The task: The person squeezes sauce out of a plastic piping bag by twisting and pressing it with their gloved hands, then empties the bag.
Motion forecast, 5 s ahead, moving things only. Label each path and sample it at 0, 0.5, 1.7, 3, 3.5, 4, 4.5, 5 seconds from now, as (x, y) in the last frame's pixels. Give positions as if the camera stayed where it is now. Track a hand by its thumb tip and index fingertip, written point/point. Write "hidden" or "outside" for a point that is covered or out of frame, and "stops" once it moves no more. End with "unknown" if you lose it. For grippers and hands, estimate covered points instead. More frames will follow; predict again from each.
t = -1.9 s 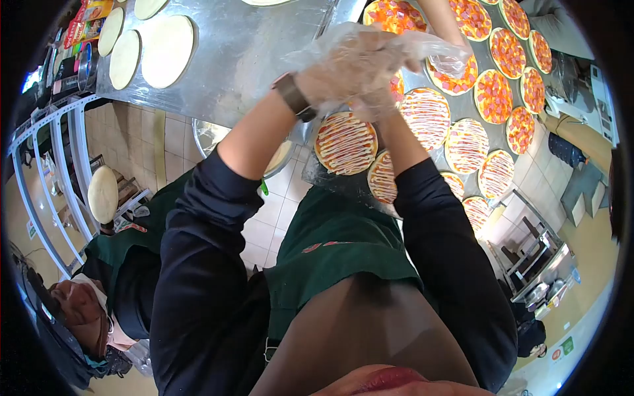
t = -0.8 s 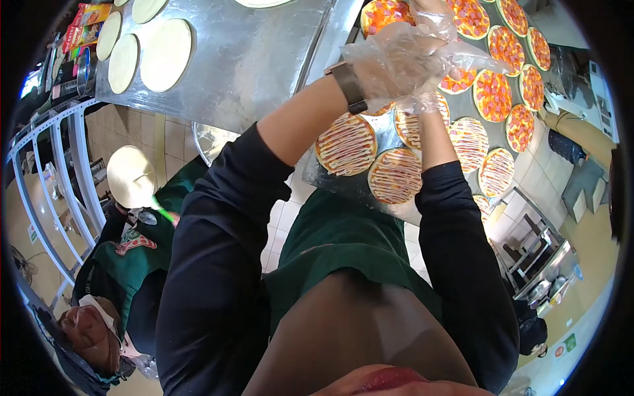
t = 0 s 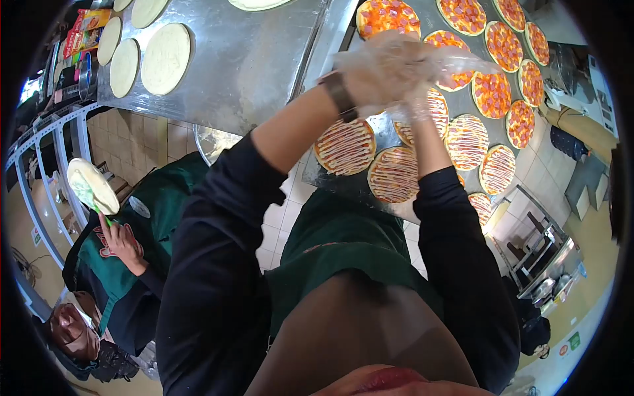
clear piping bag of pale sauce: (421, 67) (429, 76) (417, 109) (539, 288) (570, 256) (587, 237) (588, 222) (586, 207)
left hand: (421, 86)/(437, 76) (428, 93)/(449, 85) (442, 114)/(435, 105) (550, 287)/(549, 283) (582, 260)/(580, 257) (590, 249)/(597, 226) (594, 223)/(595, 209) (592, 207)/(593, 192)
right hand: (390, 65)/(396, 46) (398, 72)/(404, 52) (386, 129)/(397, 86) (530, 288)/(546, 279) (557, 259)/(568, 241) (581, 243)/(581, 230) (589, 226)/(581, 219) (586, 214)/(576, 203)

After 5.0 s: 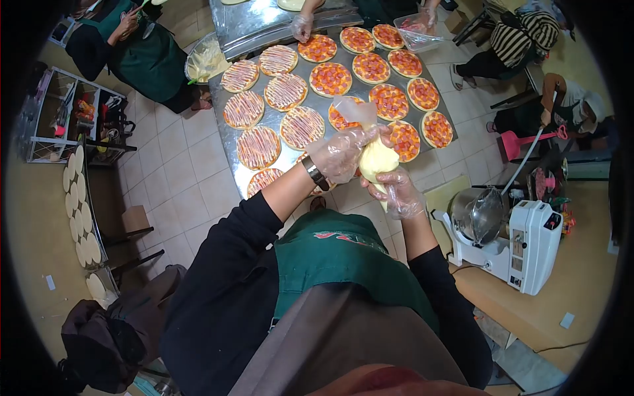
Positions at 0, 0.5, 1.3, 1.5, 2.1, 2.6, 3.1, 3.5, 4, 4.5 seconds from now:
clear piping bag of pale sauce: (376, 155) (376, 127) (377, 114) (375, 111) (382, 114) (375, 119) (364, 127) (367, 130) (364, 135) (370, 139)
left hand: (375, 130)/(387, 134) (378, 99)/(379, 107) (379, 84)/(382, 93) (379, 92)/(380, 95) (373, 112)/(378, 105) (373, 110)/(378, 107) (371, 120)/(376, 116) (374, 122)/(377, 119) (374, 127)/(379, 121) (382, 127)/(386, 125)
right hand: (381, 175)/(367, 162) (372, 149)/(366, 124) (362, 131)/(360, 117) (361, 120)/(362, 107) (367, 112)/(371, 103) (372, 117)/(366, 114) (355, 129)/(361, 117) (362, 129)/(362, 121) (348, 143)/(353, 132) (357, 140)/(357, 133)

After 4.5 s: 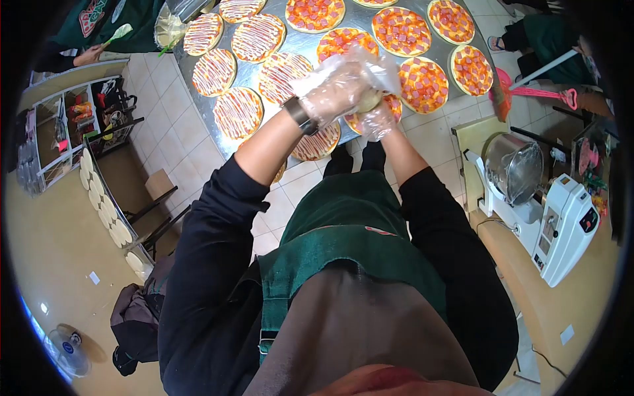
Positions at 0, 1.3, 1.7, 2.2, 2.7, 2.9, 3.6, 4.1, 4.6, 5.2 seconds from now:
clear piping bag of pale sauce: (369, 96) (377, 105) (382, 111) (393, 113) (417, 114) (408, 121) (419, 120) (436, 72) (458, 33) (431, 33)
left hand: (378, 89)/(386, 83) (382, 100)/(392, 92) (391, 108)/(400, 103) (395, 115)/(403, 106) (416, 117)/(421, 115) (408, 121)/(414, 116) (417, 121)/(426, 110) (447, 56)/(452, 61) (459, 26)/(459, 19) (441, 30)/(439, 26)
right hand: (355, 92)/(357, 79) (355, 101)/(362, 84) (359, 106)/(369, 86) (369, 109)/(382, 88) unknown

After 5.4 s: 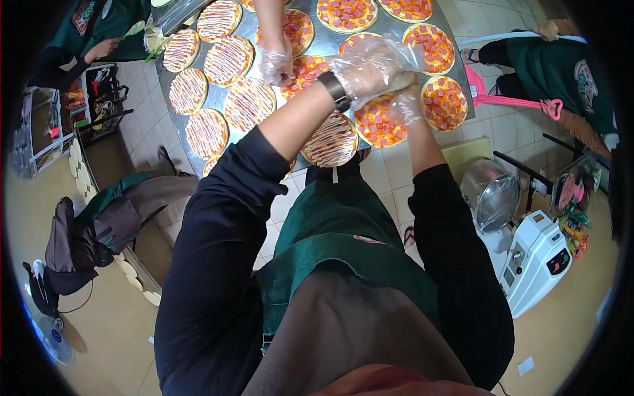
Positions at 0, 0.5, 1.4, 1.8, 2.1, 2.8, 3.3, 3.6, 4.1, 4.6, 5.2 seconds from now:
clear piping bag of pale sauce: (402, 75) (413, 78) (421, 88) (423, 94) (387, 103) (423, 107) (416, 114) (431, 115) (434, 120) (431, 130) (424, 133)
left hand: (412, 79)/(406, 67) (408, 74)/(417, 65) (423, 90)/(433, 80) (425, 98)/(431, 89) (408, 104)/(415, 102) (424, 115)/(428, 102) (413, 122)/(423, 113) (421, 129)/(433, 120) (421, 136)/(428, 131) (423, 143)/(435, 135) (429, 140)/(434, 136)
right hand: (391, 72)/(391, 56) (404, 77)/(404, 62) (404, 85)/(407, 71) (407, 92)/(411, 78) (373, 107)/(379, 92) (406, 94)/(411, 81) (395, 100)/(400, 88) (417, 100)/(422, 88) (419, 105)/(423, 94) (403, 113)/(408, 101) (404, 120)/(407, 110)

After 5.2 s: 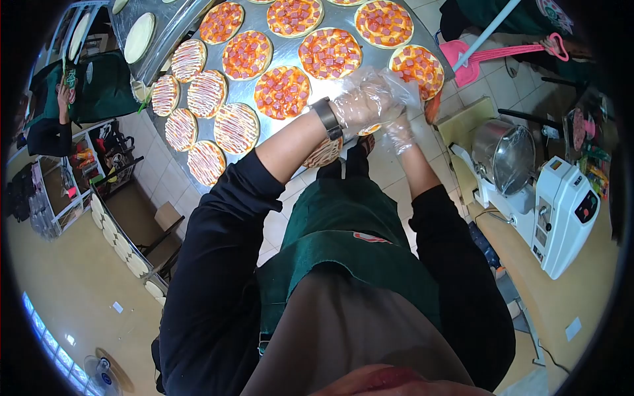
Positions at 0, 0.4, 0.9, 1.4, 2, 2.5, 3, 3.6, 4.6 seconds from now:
clear piping bag of pale sauce: (392, 106) (353, 89) (235, 92) (215, 73) (218, 55) (225, 50) (235, 46) (226, 68) (234, 67)
left hand: (392, 111)/(396, 105) (342, 49)/(346, 67) (195, 65)/(209, 86) (175, 65)/(183, 72) (197, 46)/(208, 40) (207, 46)/(220, 44) (222, 47)/(230, 42) (215, 66)/(220, 56) (223, 70)/(229, 56)
right hand: (373, 100)/(374, 89) (350, 120)/(351, 88) (244, 115)/(242, 88) (244, 88)/(235, 75) (222, 69)/(219, 54) (222, 65)/(224, 48) (231, 61)/(232, 47) (235, 95)/(233, 76) (241, 84)/(243, 69)

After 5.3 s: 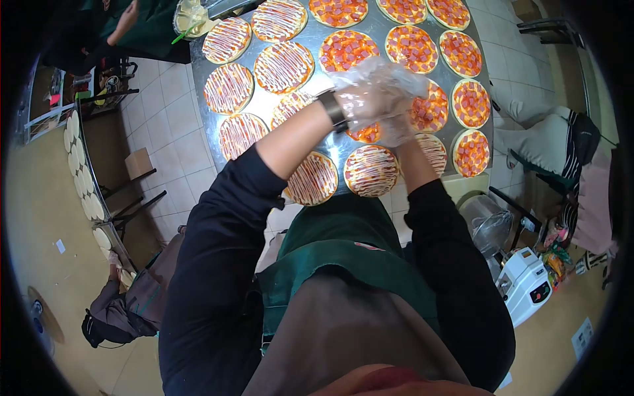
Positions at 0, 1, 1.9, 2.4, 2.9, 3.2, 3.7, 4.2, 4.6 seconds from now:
clear piping bag of pale sauce: (396, 91) (383, 102) (392, 103) (371, 32) (345, 20) outside outside (316, 2) (314, 7)
left hand: (403, 100)/(414, 91) (401, 115)/(412, 111) (410, 117)/(421, 105) (393, 16)/(395, 7) outside outside outside outside outside
right hand: (374, 104)/(371, 86) (364, 118)/(363, 100) (367, 122)/(375, 99) (343, 46)/(349, 7) (330, 43)/(333, 25) (321, 17)/(320, 3) (315, 6)/outside (309, 19)/(309, 9) (313, 24)/(312, 15)

